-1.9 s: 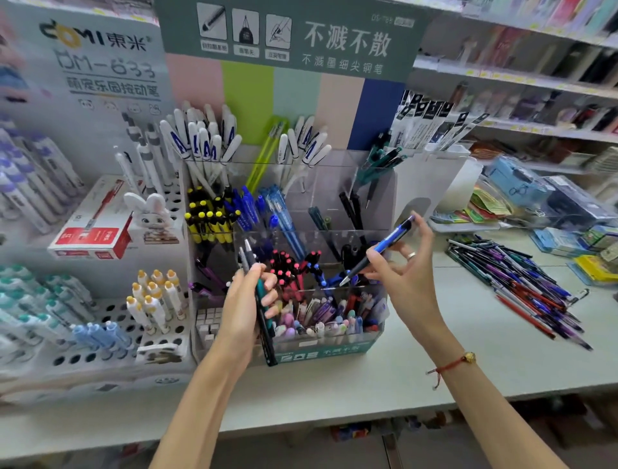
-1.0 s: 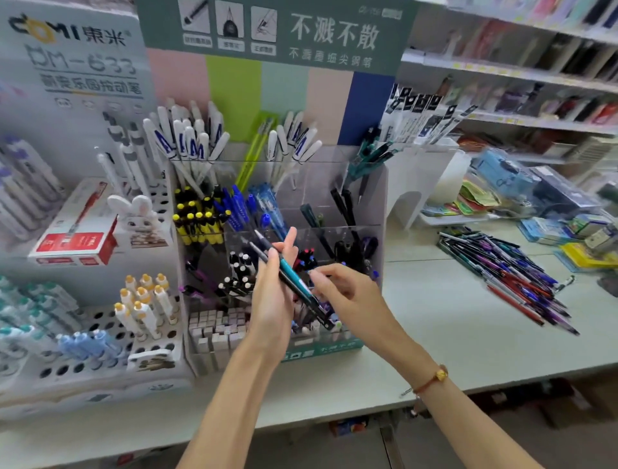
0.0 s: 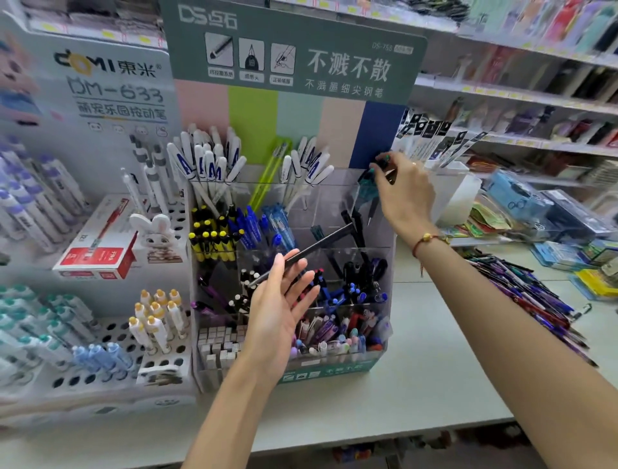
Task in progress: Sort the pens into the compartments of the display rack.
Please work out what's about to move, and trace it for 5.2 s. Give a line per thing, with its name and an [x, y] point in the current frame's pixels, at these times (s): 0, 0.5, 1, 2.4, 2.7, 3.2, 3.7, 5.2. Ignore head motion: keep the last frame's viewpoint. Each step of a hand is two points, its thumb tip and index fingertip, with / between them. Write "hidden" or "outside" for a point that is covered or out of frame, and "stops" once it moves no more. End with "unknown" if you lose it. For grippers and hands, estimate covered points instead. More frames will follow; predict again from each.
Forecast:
slim black pen: [303, 253] [342, 234] hidden hidden hidden hidden hidden hidden
left hand: [283, 254]/[302, 248] [272, 252]/[283, 253] [312, 271]/[314, 234] [477, 284]/[474, 260] [478, 296]/[473, 281] [494, 305]/[480, 278] [476, 298]/[475, 286] [487, 280]/[485, 285]
right hand: [377, 160]/[384, 151] [356, 222]/[350, 215] [367, 237]/[373, 217] [519, 319]/[521, 300] [518, 319]/[523, 300] [517, 320]/[530, 296] [520, 321]/[527, 300] [511, 305]/[496, 308]

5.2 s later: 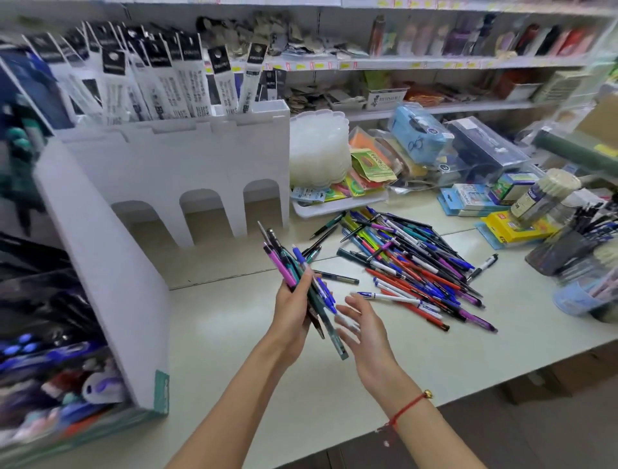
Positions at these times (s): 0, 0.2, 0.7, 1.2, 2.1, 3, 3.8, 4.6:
bunch of assorted pens: [303, 286] [292, 303] [96, 394] outside outside outside outside outside
translucent blue pen: [316, 281] [305, 299] [120, 391] outside outside hidden hidden hidden
white pen with blue clip: hidden [323, 350] outside outside outside outside outside outside
translucent gray-green pen: [327, 324] [308, 352] outside outside outside outside outside outside
magenta pen with black grip: [285, 272] [270, 283] [91, 351] outside outside outside outside outside
left hand: [312, 269]/[319, 272] [303, 284]/[313, 289] [106, 373]/[129, 352] outside outside outside outside outside
right hand: [351, 294]/[337, 299] [333, 280]/[317, 290] [118, 336]/[124, 334] outside outside outside outside outside

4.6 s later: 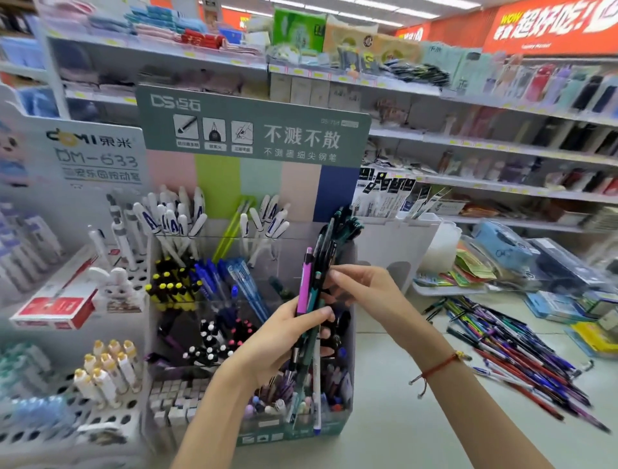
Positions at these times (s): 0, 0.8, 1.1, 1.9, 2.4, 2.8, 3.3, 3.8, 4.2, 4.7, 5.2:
bunch of assorted pens: [310, 314] [276, 340] [280, 344] [319, 339] [288, 329] [298, 310] [273, 315] [266, 323] [267, 323] [267, 317] [200, 303]
black click pen: [323, 266] [373, 266] hidden hidden hidden hidden hidden hidden hidden hidden hidden
pair of slim black pens: hidden [299, 279] [303, 284] [343, 285] [385, 285] [353, 334] [346, 293] [345, 279] hidden hidden hidden
white pen with blue clip: [317, 377] [266, 401] [271, 406] [309, 411] [295, 386] [284, 369] [273, 370] [277, 374] [287, 356] [285, 332] [324, 238]
teal pen with black grip: hidden hidden hidden hidden hidden hidden hidden hidden hidden [250, 291] [206, 298]
translucent gray-green pen: [300, 377] [255, 392] [257, 396] [301, 397] [279, 383] [272, 365] [263, 368] [267, 372] [278, 354] [284, 349] [210, 347]
magenta pen with black grip: [304, 288] [278, 309] [281, 314] [320, 305] [288, 295] [304, 276] [275, 277] [258, 289] [249, 292] [241, 290] [186, 269]
left hand: [335, 307]/[340, 308] [302, 330]/[310, 326] [308, 337]/[318, 334] [343, 330]/[350, 333] [309, 305]/[318, 307] [335, 284]/[333, 296] [297, 280]/[298, 284] [281, 285]/[288, 292] [280, 288]/[283, 290] [270, 287]/[276, 277] [211, 269]/[225, 264]
right hand: [328, 274]/[317, 268] [390, 247]/[401, 236] [350, 271]/[352, 255] [335, 284]/[325, 287] [384, 269]/[372, 269] [336, 309]/[320, 327] [373, 296]/[366, 294] [333, 267]/[344, 258] [339, 288]/[338, 264] [279, 346]/[283, 368] [320, 251]/[305, 260]

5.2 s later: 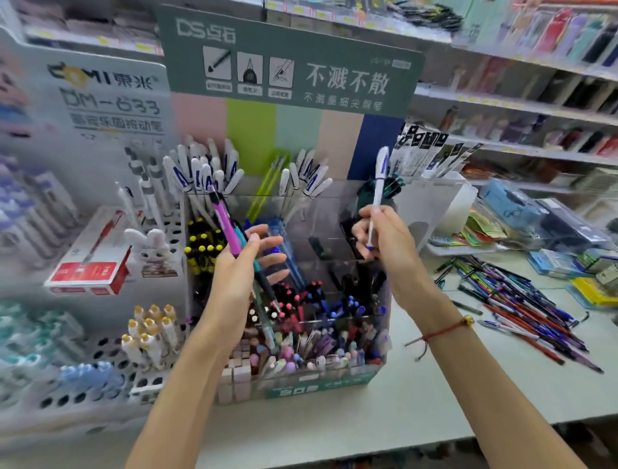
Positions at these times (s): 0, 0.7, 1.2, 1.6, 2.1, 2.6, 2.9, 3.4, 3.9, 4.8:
bunch of assorted pens: [246, 266] [253, 254] [265, 268] [286, 276] [280, 288] [301, 258] [296, 259] hidden hidden hidden
white pen with blue clip: [377, 196] [336, 173] [321, 168] hidden hidden hidden hidden hidden hidden hidden
teal pen with black grip: [251, 261] [261, 252] [274, 266] [294, 271] [420, 234] [392, 178] hidden hidden hidden hidden
translucent gray-green pen: [261, 309] [265, 290] [273, 314] [284, 318] [299, 329] [323, 291] [321, 287] [337, 247] [408, 225] hidden
magenta pen with black grip: [228, 230] [237, 223] [251, 236] [278, 239] [264, 260] [278, 219] [268, 221] [275, 231] [247, 241] [320, 261]
left hand: [255, 230]/[269, 225] [268, 226]/[281, 219] [285, 244]/[301, 234] [313, 256]/[330, 250] [286, 256]/[300, 269] [301, 234]/[302, 237] [293, 227]/[299, 223] [294, 231]/[310, 228] [246, 238]/[267, 244] [317, 276]/[320, 253]
right hand: [370, 210]/[357, 219] [322, 163]/[335, 152] [325, 165]/[327, 138] [303, 214]/[300, 210] [456, 232]/[451, 226] [403, 163]/[409, 151] [382, 201]/[386, 178] [379, 255]/[381, 245] [443, 221]/[457, 206] [332, 244]/[329, 234]

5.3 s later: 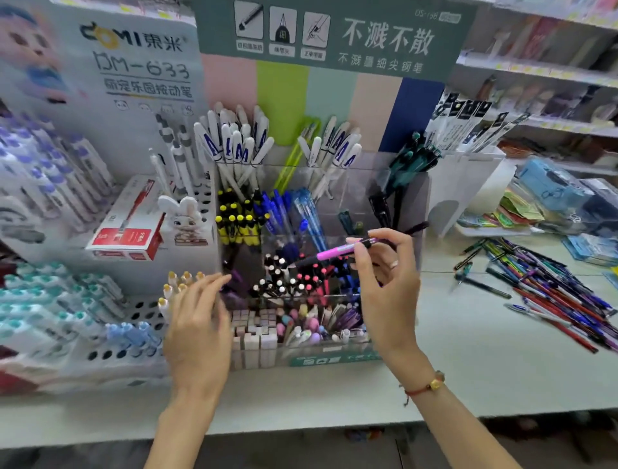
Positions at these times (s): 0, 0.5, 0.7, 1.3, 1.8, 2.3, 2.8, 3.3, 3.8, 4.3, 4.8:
magenta pen with black grip: [333, 252] [240, 285] hidden hidden hidden hidden hidden hidden hidden hidden hidden
bunch of white, red and dark pens: hidden hidden hidden hidden [543, 310] [545, 321] [496, 324] [497, 320] [492, 320] [477, 305] [463, 303]
teal pen with black grip: hidden hidden hidden hidden [484, 266] [483, 281] [475, 291] [504, 304] [501, 307] hidden hidden
dark capped pen: hidden hidden hidden hidden hidden hidden hidden hidden [507, 317] [497, 307] [489, 307]
left hand: [221, 304]/[224, 277] [222, 324]/[223, 291] [231, 310]/[230, 278] [483, 318]/[488, 301] [491, 292]/[474, 269] [486, 285]/[472, 270] [471, 294]/[469, 285] [513, 342]/[487, 299] [492, 332]/[489, 304] [475, 309]/[467, 294] [467, 306]/[455, 304]
right hand: [359, 245]/[369, 235] [247, 284]/[236, 268] [258, 287]/[246, 257] [517, 339]/[508, 337] [548, 332]/[555, 307] [544, 325]/[544, 316] [497, 331]/[488, 305] [516, 331]/[519, 310] [538, 329]/[537, 309] [538, 323]/[542, 305] [535, 324]/[544, 301]

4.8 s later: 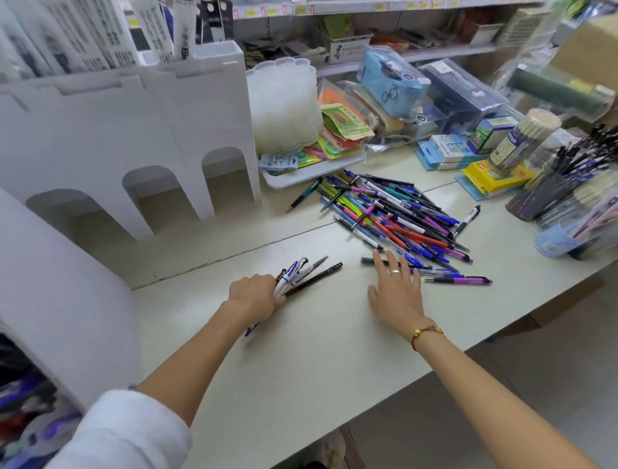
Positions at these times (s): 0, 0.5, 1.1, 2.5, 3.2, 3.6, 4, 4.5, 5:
bunch of white, red and dark pens: [278, 288] [258, 301] outside outside outside outside outside outside outside
slim black pen: hidden [265, 246] [22, 420] outside hidden hidden hidden hidden hidden
dark capped pen: [314, 279] [294, 288] stops
left hand: [283, 290]/[268, 292] [277, 277]/[284, 294] [48, 451]/[87, 459] outside outside outside outside outside outside
right hand: [371, 281]/[379, 247] [303, 268]/[294, 257] outside outside outside unknown

